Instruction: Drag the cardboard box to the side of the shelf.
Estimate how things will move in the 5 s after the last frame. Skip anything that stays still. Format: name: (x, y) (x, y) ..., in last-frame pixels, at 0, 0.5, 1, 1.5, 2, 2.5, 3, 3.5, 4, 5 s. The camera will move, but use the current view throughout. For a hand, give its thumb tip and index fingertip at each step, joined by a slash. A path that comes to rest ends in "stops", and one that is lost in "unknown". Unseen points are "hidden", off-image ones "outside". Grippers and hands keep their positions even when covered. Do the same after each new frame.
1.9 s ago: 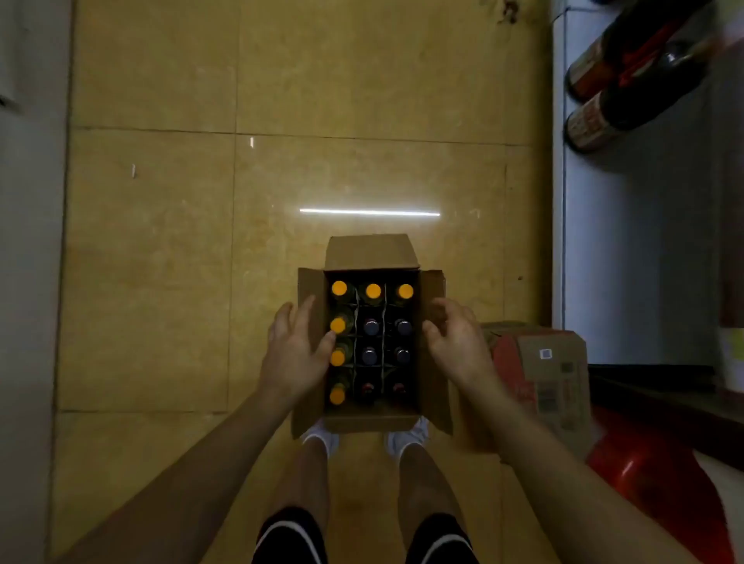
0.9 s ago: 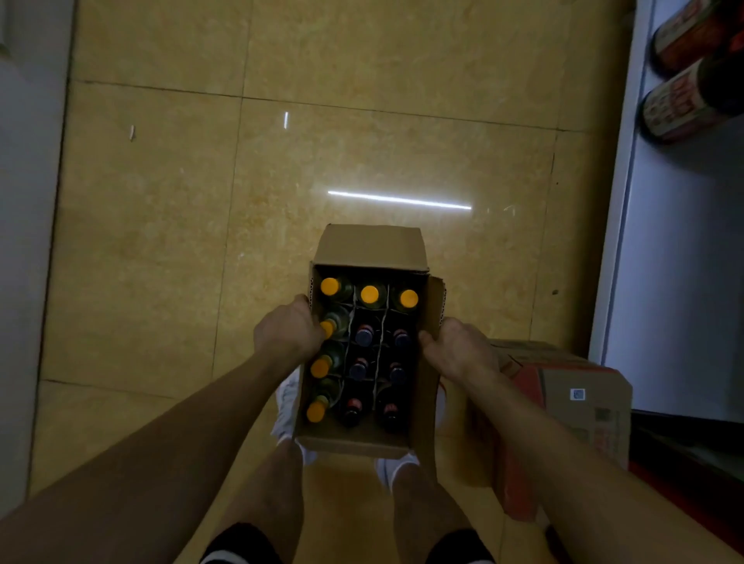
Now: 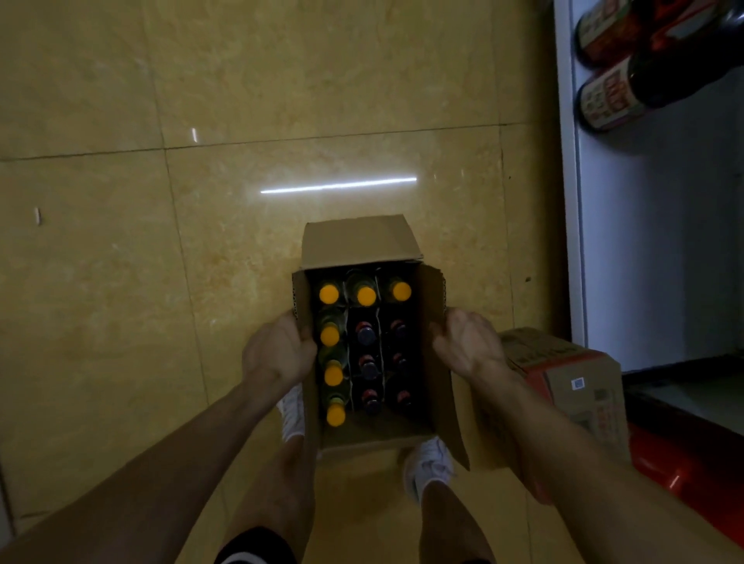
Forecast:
open cardboard box of bottles: (370, 343) (366, 265) (380, 156) (366, 43) outside outside outside outside outside outside
left hand: (305, 330)/(299, 333) (300, 235)/(298, 239) (307, 118)/(296, 123) (299, 13)/(297, 18) outside outside outside outside outside outside
right hand: (434, 323)/(440, 330) (433, 239)/(442, 248) (447, 123)/(459, 133) (434, 19)/(445, 17) outside outside outside outside outside outside

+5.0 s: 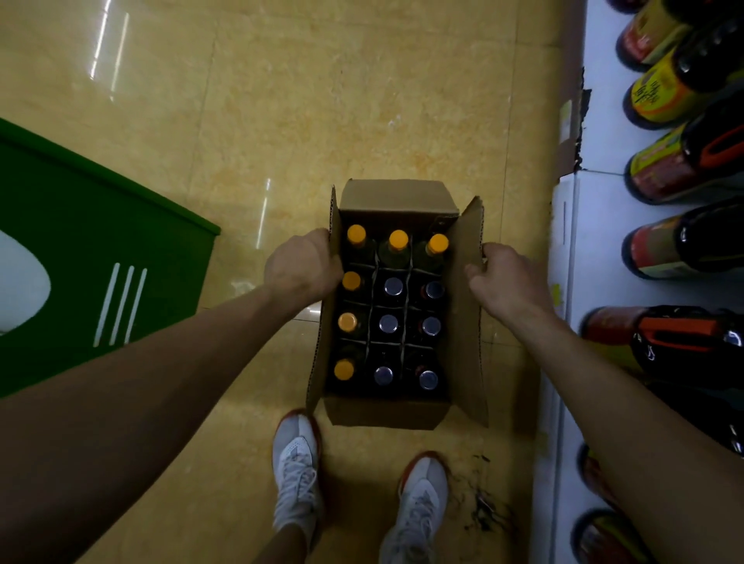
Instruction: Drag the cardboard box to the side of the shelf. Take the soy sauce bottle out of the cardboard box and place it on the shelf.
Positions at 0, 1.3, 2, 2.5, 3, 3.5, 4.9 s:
dark soy sauce bottle with white label: (425, 376) (420, 376) (436, 396) (481, 410) (497, 467) hidden hidden
left hand: (336, 250)/(327, 245) (387, 386)/(378, 335) (423, 419)/(413, 352) (499, 450)/(474, 367) outside/(492, 378) unknown
right hand: (470, 263)/(476, 265) (414, 386)/(422, 364) (434, 408)/(444, 393) (467, 435)/(487, 376) (444, 519)/(474, 392) unknown

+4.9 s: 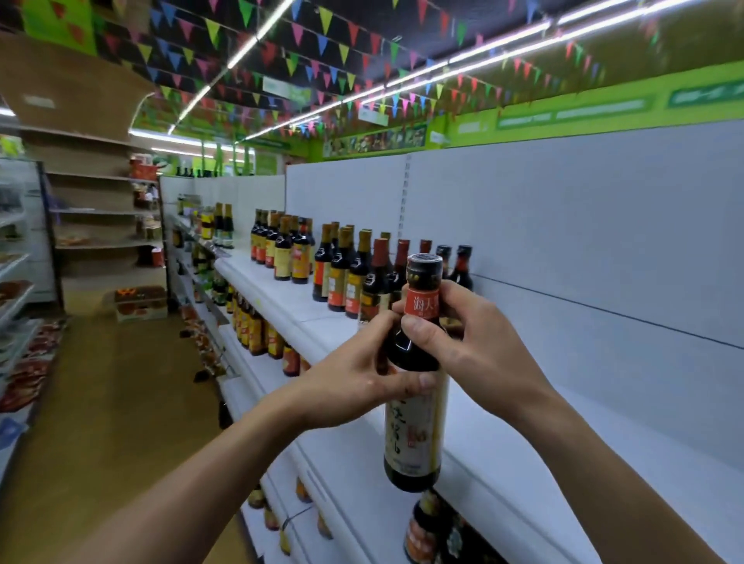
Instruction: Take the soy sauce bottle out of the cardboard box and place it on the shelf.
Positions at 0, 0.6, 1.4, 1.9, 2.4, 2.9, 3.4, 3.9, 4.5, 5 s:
dark soy sauce bottle with white label: (416, 384) (646, 383) outside outside outside outside outside stops
left hand: (431, 367)/(432, 314) (630, 375)/(631, 338) outside outside outside outside outside outside outside outside
right hand: (407, 319)/(401, 300) (603, 320)/(602, 315) outside outside outside outside outside outside outside outside

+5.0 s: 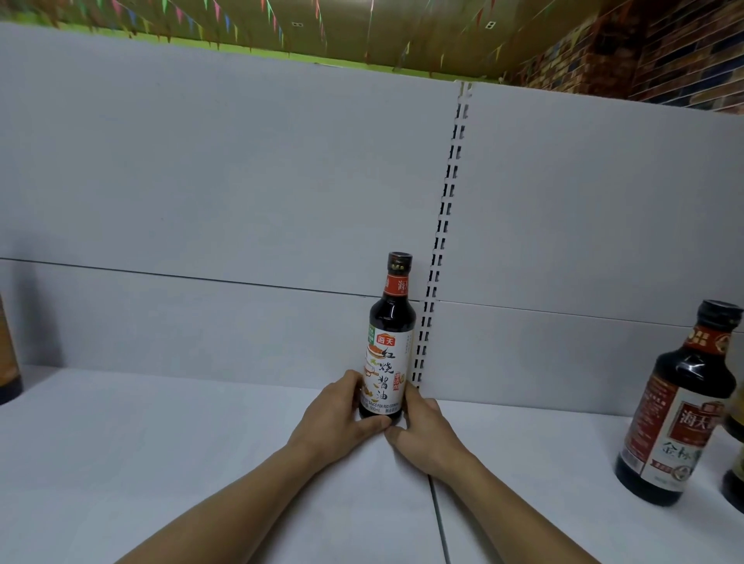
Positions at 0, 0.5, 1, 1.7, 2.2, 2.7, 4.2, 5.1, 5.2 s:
dark soy sauce bottle with white label: (388, 343) (390, 343) (388, 344) (353, 371) hidden hidden hidden hidden hidden
left hand: (388, 418)/(370, 387) (395, 414)/(374, 381) (397, 415)/(372, 376) (97, 433)/(87, 370) unknown
right hand: (390, 423)/(389, 374) (394, 427)/(393, 382) (390, 435)/(394, 380) (168, 442)/(173, 395) unknown

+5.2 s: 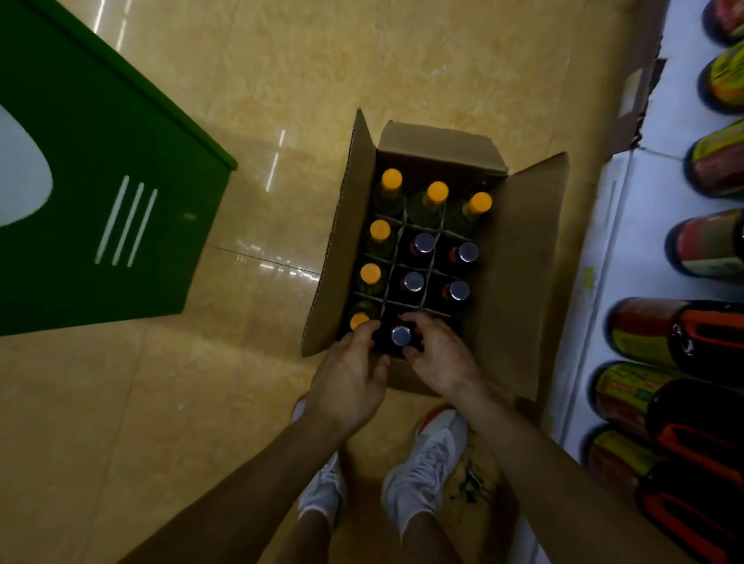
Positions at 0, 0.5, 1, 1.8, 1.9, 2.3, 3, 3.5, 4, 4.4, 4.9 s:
dark soy sauce bottle with white label: (400, 335) (397, 334) (427, 348) hidden hidden hidden hidden hidden hidden hidden hidden
left hand: (383, 355)/(376, 316) (380, 344)/(380, 314) (403, 367)/(399, 300) unknown

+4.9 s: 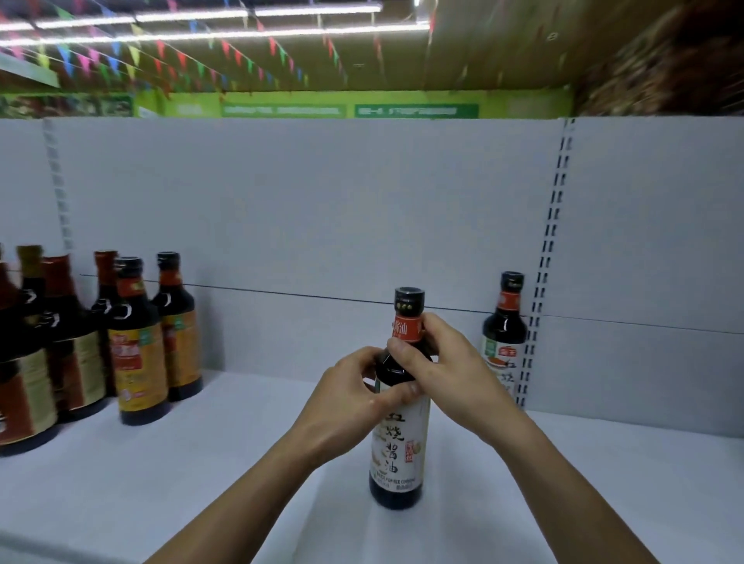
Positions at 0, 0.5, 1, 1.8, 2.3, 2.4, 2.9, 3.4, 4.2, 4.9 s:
dark soy sauce bottle with white label: (503, 343) (503, 343) (503, 343) (503, 343) (501, 356) (501, 356) (502, 357) (503, 356) (507, 358) (496, 367)
dark soy sauce bottle with white label: (401, 407) (415, 378) (430, 365) (453, 353) (459, 350) (459, 351) (460, 351) (460, 352) (465, 353) (451, 361)
left hand: (421, 380)/(407, 362) (440, 360)/(429, 337) (450, 393)/(439, 363) (469, 376)/(449, 348) (477, 371)/(450, 352) (478, 371)/(451, 352) (483, 368)/(447, 357) (473, 396)/(447, 367) (478, 403)/(440, 357) (311, 389)/(291, 351)
right hand: (391, 338)/(393, 336) (415, 324)/(422, 321) (432, 328)/(446, 312) (507, 398)/(534, 378) (493, 406)/(509, 377) (494, 406)/(511, 376) (494, 408)/(509, 382) (493, 409)/(509, 382) (497, 402)/(524, 401) (333, 400)/(335, 384)

